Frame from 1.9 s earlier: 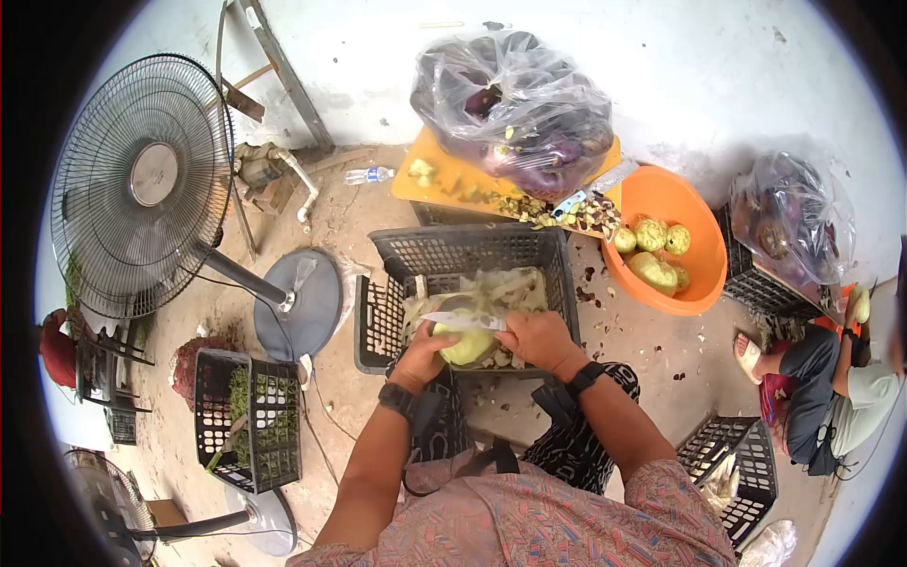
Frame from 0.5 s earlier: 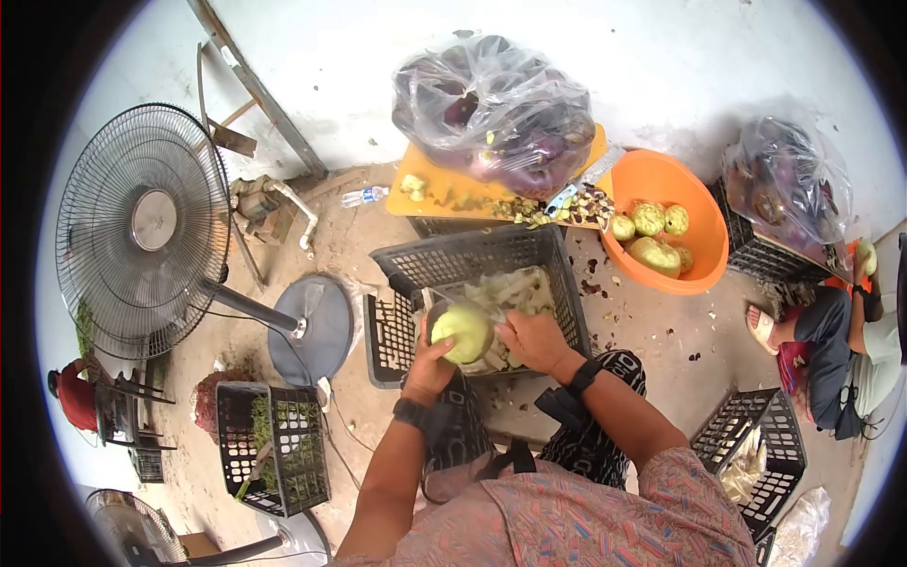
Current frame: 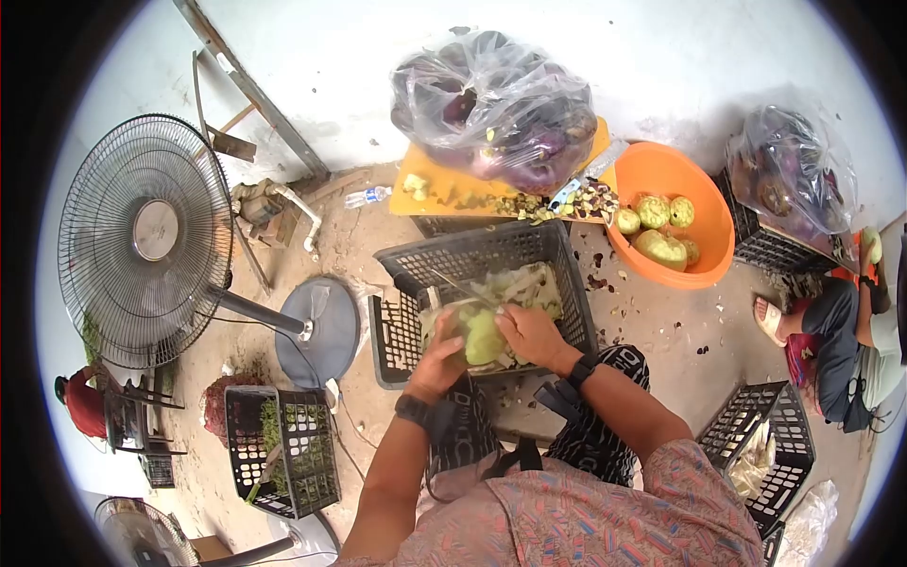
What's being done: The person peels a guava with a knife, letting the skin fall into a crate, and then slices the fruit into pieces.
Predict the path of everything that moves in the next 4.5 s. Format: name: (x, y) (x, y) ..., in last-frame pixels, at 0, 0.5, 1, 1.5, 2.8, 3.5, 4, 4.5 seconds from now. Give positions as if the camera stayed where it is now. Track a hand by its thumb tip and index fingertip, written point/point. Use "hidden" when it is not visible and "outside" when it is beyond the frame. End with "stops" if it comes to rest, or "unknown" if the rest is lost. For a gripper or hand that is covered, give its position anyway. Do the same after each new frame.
small paring knife: (475, 296) (471, 331) (472, 341) (477, 338) (484, 328) (494, 313) (479, 327) (476, 333)
left hand: (460, 340)/(463, 305) (473, 340)/(467, 305) (483, 346)/(467, 304) (482, 348)/(471, 309) (481, 348)/(471, 311) (484, 359)/(468, 318) stops
right hand: (497, 321)/(505, 322) (503, 341)/(513, 336) (500, 350)/(513, 344) (505, 347)/(520, 339) (511, 339)/(527, 334) (518, 324)/(533, 321) (507, 340)/(521, 337) (503, 344)/(518, 338)

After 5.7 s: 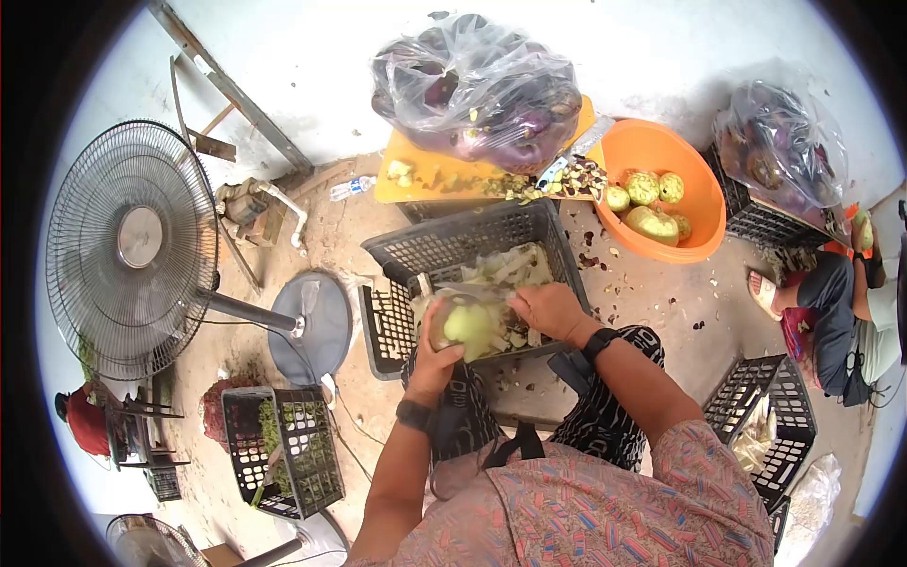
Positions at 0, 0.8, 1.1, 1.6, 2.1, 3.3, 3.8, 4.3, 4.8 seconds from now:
small paring knife: (482, 295) (472, 311) (474, 311) (471, 309) (480, 296) (474, 306) (474, 304) (476, 302) (473, 289)
left hand: (463, 348)/(444, 297) (460, 342)/(447, 297) (459, 348)/(445, 298) (468, 350)/(446, 303) (445, 347)/(433, 303) (451, 343)/(440, 301) (444, 348)/(434, 303) (451, 348)/(443, 303) (422, 318)/(441, 289)
right hand: (509, 303)/(523, 302) (500, 319)/(513, 316) (503, 321)/(517, 316) (499, 319)/(514, 316) (510, 306)/(524, 306) (499, 321)/(513, 319) (503, 317)/(518, 316) (501, 315)/(514, 314) (488, 304)/(504, 317)

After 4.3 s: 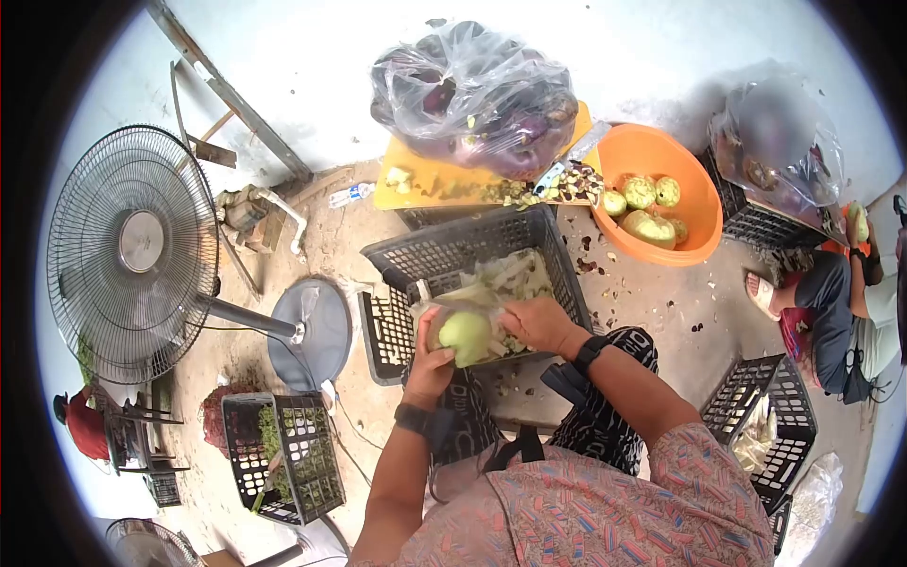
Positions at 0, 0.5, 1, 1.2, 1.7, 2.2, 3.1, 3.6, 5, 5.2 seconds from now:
left hand: (451, 351)/(442, 308) (422, 322)/(440, 294) (455, 327)/(450, 294) (445, 332)/(442, 297) (450, 333)/(441, 298) (452, 338)/(440, 302) (455, 342)/(444, 303) unknown
right hand: (500, 319)/(512, 318) (487, 309)/(503, 321) (486, 315)/(494, 312) (495, 320)/(505, 311) (494, 331)/(508, 326) stops

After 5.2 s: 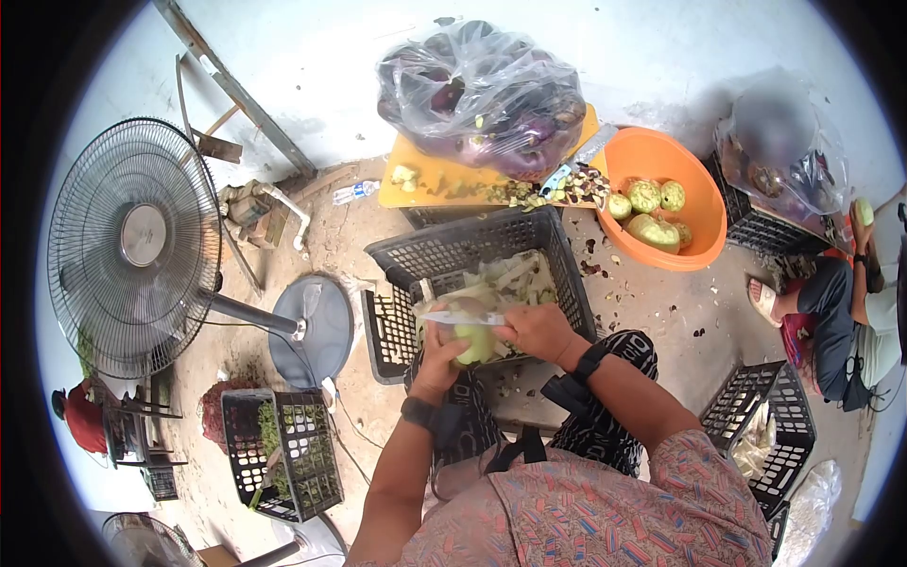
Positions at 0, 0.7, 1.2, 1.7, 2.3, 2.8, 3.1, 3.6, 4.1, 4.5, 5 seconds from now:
large pale green guava: (469, 333) (483, 336) (488, 336) (447, 321) (455, 320) (464, 322) (470, 323) (485, 329) (482, 330) (482, 335) (486, 338)
small paring knife: (471, 318) (492, 312) (489, 310) (489, 293) (470, 309) (479, 313) (491, 312) (492, 310) (500, 312) (493, 312) (493, 315)
left hand: (464, 341)/(449, 302) (483, 345)/(462, 297) (494, 344)/(471, 305) (428, 335)/(430, 297) (438, 330)/(436, 293) (454, 325)/(445, 291) (460, 327)/(452, 293) (480, 333)/(464, 295) (473, 336)/(462, 293) (477, 345)/(462, 296) (483, 352)/(470, 302)
right hand: (494, 334)/(513, 326) (518, 329)/(537, 323) (515, 328)/(532, 324) (517, 314)/(531, 315) (494, 325)/(512, 320) (501, 327)/(520, 321) (514, 328)/(532, 321) (516, 328)/(534, 320) (525, 328)/(544, 321) (518, 327)/(537, 319) (517, 328)/(534, 321)

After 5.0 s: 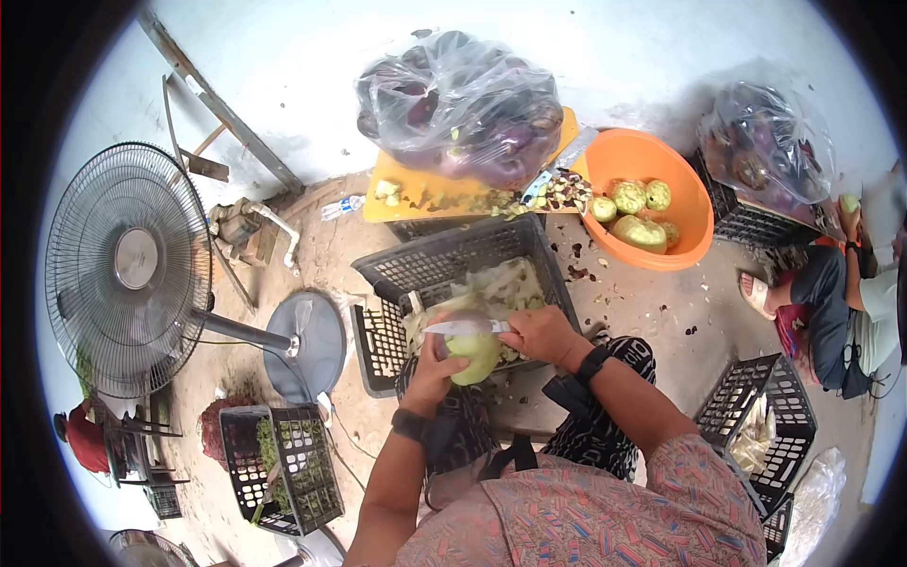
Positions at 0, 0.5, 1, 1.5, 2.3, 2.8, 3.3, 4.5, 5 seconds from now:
large pale green guava: (469, 349) (460, 342) (475, 330) (508, 308) (484, 295) (479, 302) (465, 287) (475, 297) (479, 302)
small paring knife: (475, 326) (474, 311) (473, 291) (514, 259) (493, 286) (474, 257) (466, 273) (480, 281) (481, 283)
left hand: (466, 363)/(452, 314) (446, 350)/(441, 310) (460, 329)/(459, 300) (486, 298)/(500, 276) (454, 284)/(478, 266) (460, 295)/(475, 273) (447, 279)/(461, 259) (467, 292)/(457, 266) (471, 294)/(466, 268)
right hand: (499, 338)/(517, 330) (502, 327)/(518, 325) (501, 315)/(516, 317) (541, 299)/(548, 290) (526, 314)/(526, 301) (505, 288)/(506, 270) (498, 293)/(507, 283) (506, 299)/(527, 293) (509, 301)/(528, 294)

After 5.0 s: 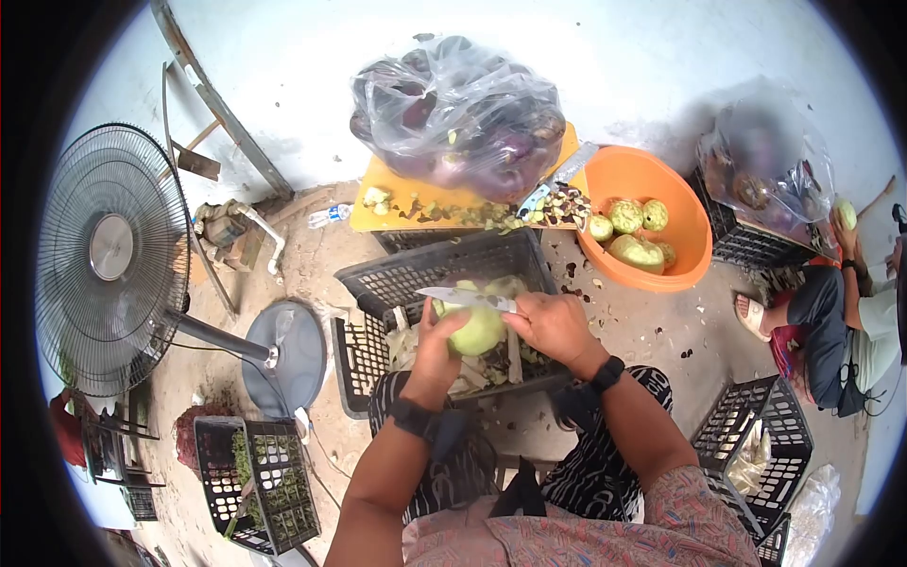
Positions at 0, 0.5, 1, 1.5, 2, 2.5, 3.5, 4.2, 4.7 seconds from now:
small paring knife: (473, 299) (482, 294) (485, 299) (485, 299) (496, 296) (486, 304) (483, 303) (491, 298) (484, 301)
left hand: (463, 311)/(458, 282) (457, 313)/(457, 290) (465, 319)/(472, 292) (459, 326)/(459, 292) (464, 330)/(465, 291) (450, 325)/(455, 288) (455, 323)/(459, 285) (446, 324)/(460, 290) (459, 332)/(463, 293)
right hand: (505, 320)/(525, 313) (509, 315)/(532, 308) (515, 319)/(534, 312) (514, 321)/(535, 313) (523, 312)/(546, 308) (514, 321)/(538, 317) (514, 321)/(539, 320) (519, 318)/(539, 315) (513, 317)/(536, 313)

